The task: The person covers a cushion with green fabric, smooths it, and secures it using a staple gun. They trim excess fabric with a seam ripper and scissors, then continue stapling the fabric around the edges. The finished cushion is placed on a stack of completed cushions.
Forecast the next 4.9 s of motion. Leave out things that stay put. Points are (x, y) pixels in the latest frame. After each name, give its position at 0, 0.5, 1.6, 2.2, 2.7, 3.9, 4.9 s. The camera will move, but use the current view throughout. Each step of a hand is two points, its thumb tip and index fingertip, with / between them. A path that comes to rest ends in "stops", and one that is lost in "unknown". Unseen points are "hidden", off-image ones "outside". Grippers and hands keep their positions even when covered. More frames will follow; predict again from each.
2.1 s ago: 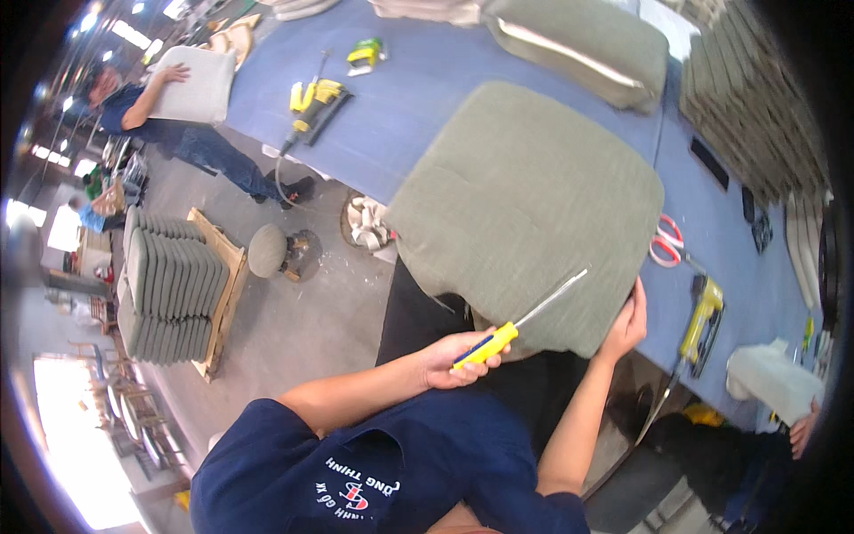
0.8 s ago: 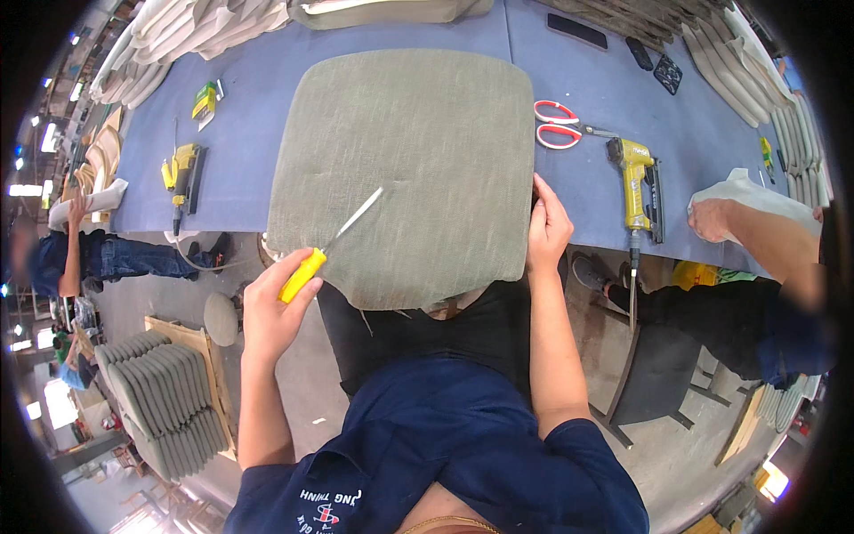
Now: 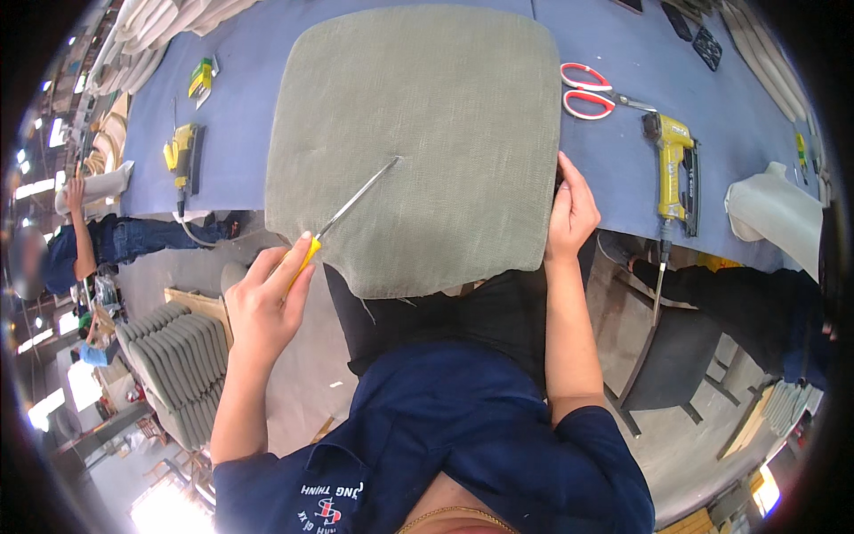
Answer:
green fabric-covered seat cushion: (414, 147) (410, 150) (410, 140) (428, 124) (409, 141) (414, 136) (411, 134)
yellow-handled screwdriver: (324, 232) (343, 238) (373, 239) (227, 213) (273, 219) (310, 220) (285, 214)
left hand: (307, 269)/(307, 236) (332, 267)/(324, 238) (342, 267)/(370, 269) (226, 225)/(234, 217) (271, 254)/(256, 225) (301, 256)/(286, 237) (285, 250)/(275, 235)

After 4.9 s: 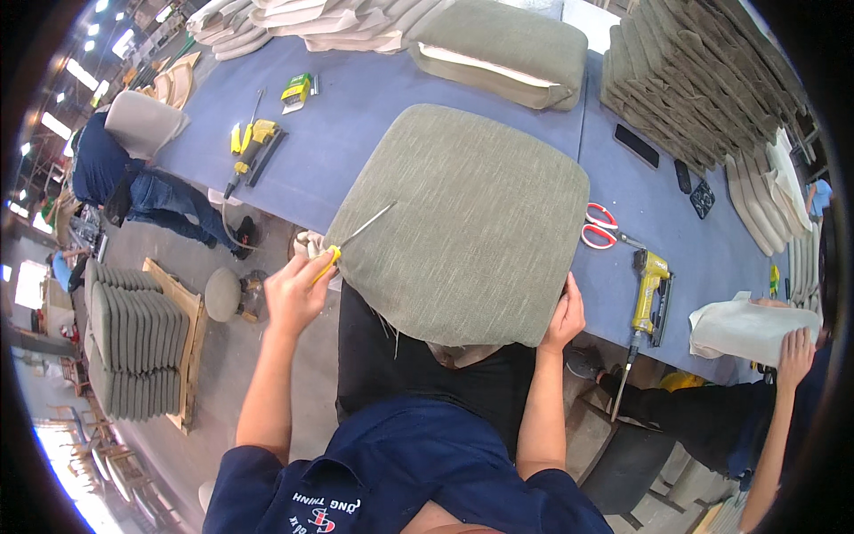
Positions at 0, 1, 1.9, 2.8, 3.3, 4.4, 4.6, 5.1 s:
green fabric-covered seat cushion: (460, 224) (458, 223) (439, 223) (462, 225) (491, 239) (488, 253) (491, 249) (484, 242)
yellow-handled screwdriver: (342, 246) (372, 264) (572, 289) (624, 277) stops
left hand: (332, 274)/(331, 257) (348, 281)/(372, 284) (530, 359)/(539, 312) (349, 202)/(344, 209) (379, 261)/(371, 250) (451, 298)/(466, 247) (444, 293)/(459, 250) (444, 373)/(461, 356)
right hand: (567, 295)/(568, 273) (567, 294)/(570, 271) (558, 327)/(572, 306) (561, 281)/(570, 262) (516, 356)/(510, 361) (481, 333)/(469, 341) (484, 336)/(478, 331) (485, 317)/(477, 328)

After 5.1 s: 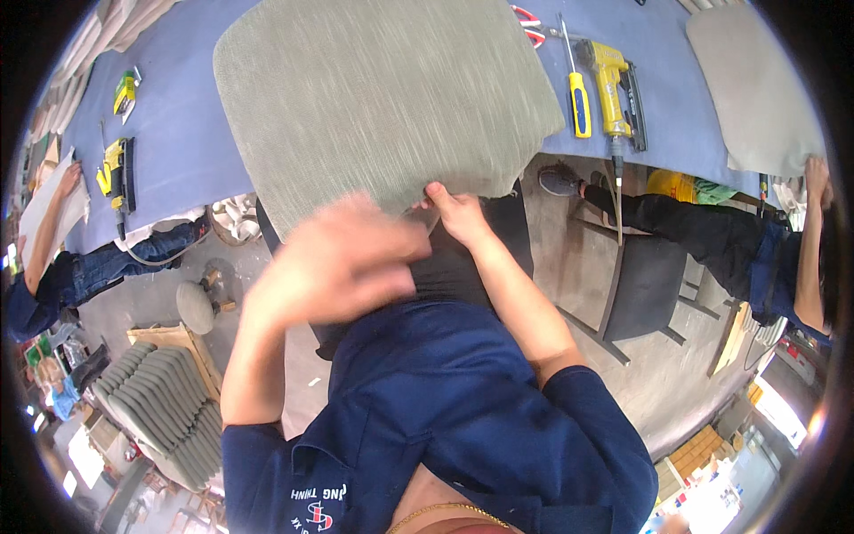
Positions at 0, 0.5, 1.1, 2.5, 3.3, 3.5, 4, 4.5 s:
green fabric-covered seat cushion: (383, 100) (384, 101) (375, 14) outside (422, 61) (401, 79) (384, 104) outside
left hand: (394, 285)/(405, 253) (303, 244)/(289, 192) (191, 230)/(175, 146) unknown
right hand: (423, 183)/(423, 199) (415, 178)/(409, 190) (404, 41)/(367, 48) outside/(267, 17) (373, 117)/(354, 119) (407, 138)/(393, 128) (457, 129)/(443, 105) outside

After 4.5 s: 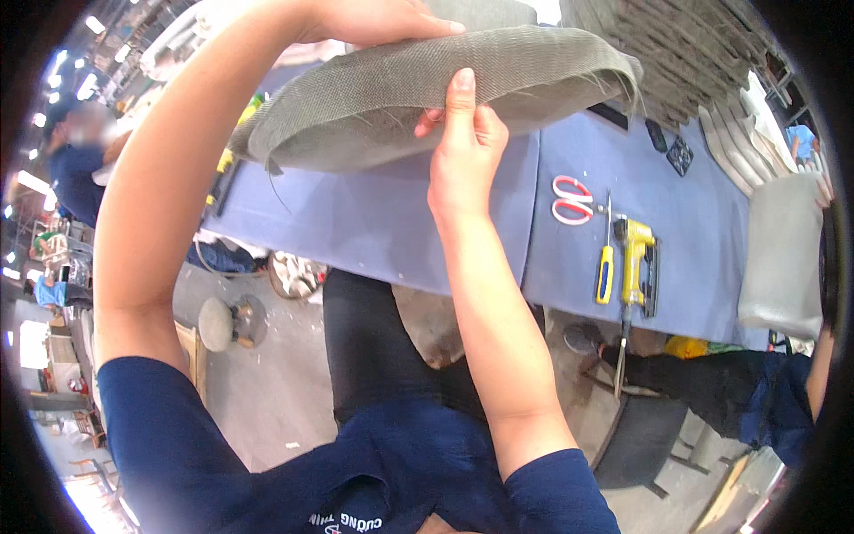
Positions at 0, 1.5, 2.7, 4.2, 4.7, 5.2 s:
green fabric-covered seat cushion: (434, 93) (424, 56) (426, 57) (417, 70) (415, 62) (409, 127)
yellow pneumatic staple gun: (638, 263) (636, 261) (498, 49) (537, 122) (632, 241) (635, 254)
left hand: (467, 36)/(437, 61) (441, 16)/(410, 4) (432, 28)/(430, 1) (450, 44)/(419, 13) (462, 27)/(404, 14) (496, 119)/(456, 85)
right hand: (468, 74)/(432, 117) (619, 298)/(635, 279) (461, 72)/(465, 75) (515, 117)/(519, 138) (617, 246)/(639, 224) (487, 243)/(487, 221)

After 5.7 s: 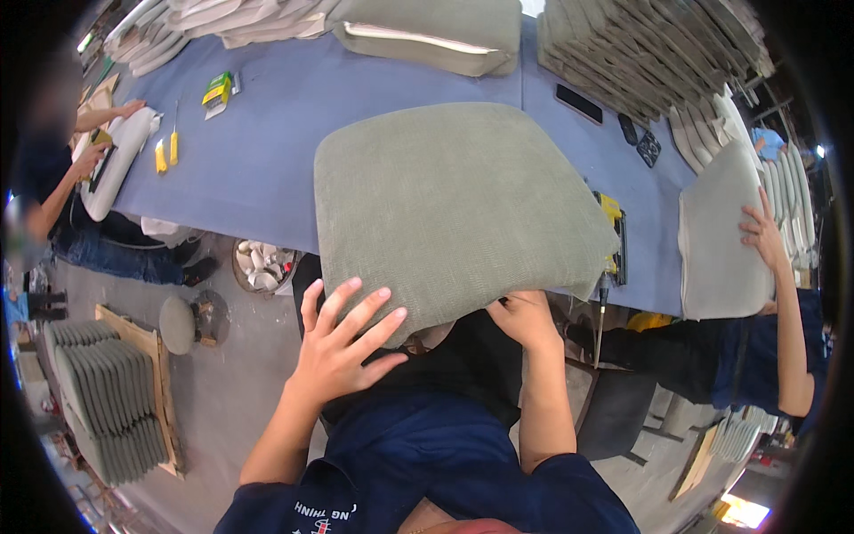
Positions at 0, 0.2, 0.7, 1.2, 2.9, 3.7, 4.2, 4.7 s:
green fabric-covered seat cushion: (454, 214) (462, 213) (468, 258) (460, 251) (499, 225) (531, 176) (536, 162) (499, 197)
left hand: (384, 342)/(394, 313) (324, 298)/(343, 253) (245, 353)/(223, 285) (236, 344)/(217, 286) (538, 272)/(535, 160) (547, 141)/(483, 144) (523, 182)/(489, 143) (492, 131)/(467, 153)
right hand: (484, 297)/(484, 281) (478, 280)/(477, 267) (536, 333)/(554, 265) (531, 280)/(530, 267) (556, 270)/(537, 249) (523, 199)/(530, 171) (545, 210)/(557, 172) (514, 245)/(536, 183)

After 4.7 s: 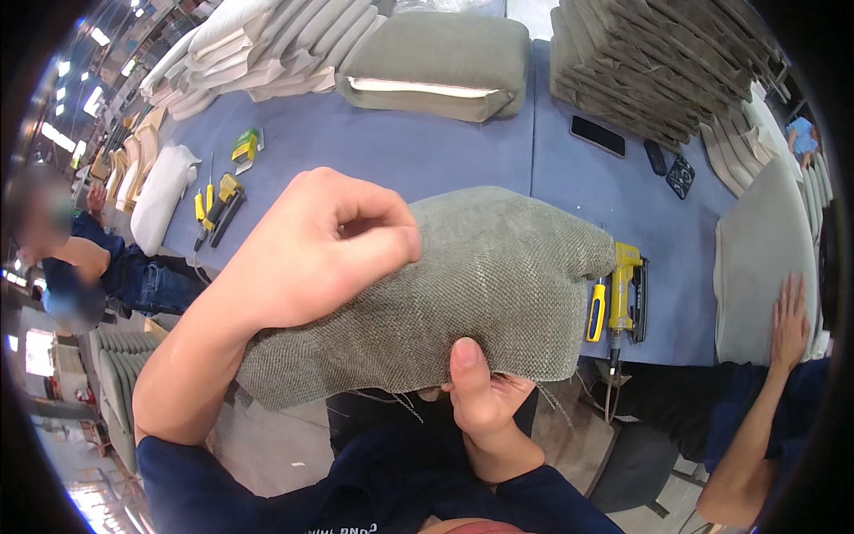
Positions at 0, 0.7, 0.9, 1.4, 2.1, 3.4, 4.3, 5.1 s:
green fabric-covered seat cushion: (427, 300) (396, 205) (387, 178) (386, 168) (393, 188) (391, 172) (379, 188) (382, 176)
left hand: (404, 242)/(399, 255) (453, 138)/(429, 163) (445, 135)/(426, 142) (433, 121)/(409, 99) (438, 142)/(411, 131) (442, 115)/(425, 134) (432, 163)/(433, 143) (423, 161)/(427, 143)
right hand: (445, 346)/(486, 275) (441, 216)/(441, 198) (434, 172)/(431, 167) (418, 159)/(417, 189) (483, 234)/(497, 205) (447, 180)/(447, 210) (439, 192)/(438, 221) (421, 176)/(405, 186)

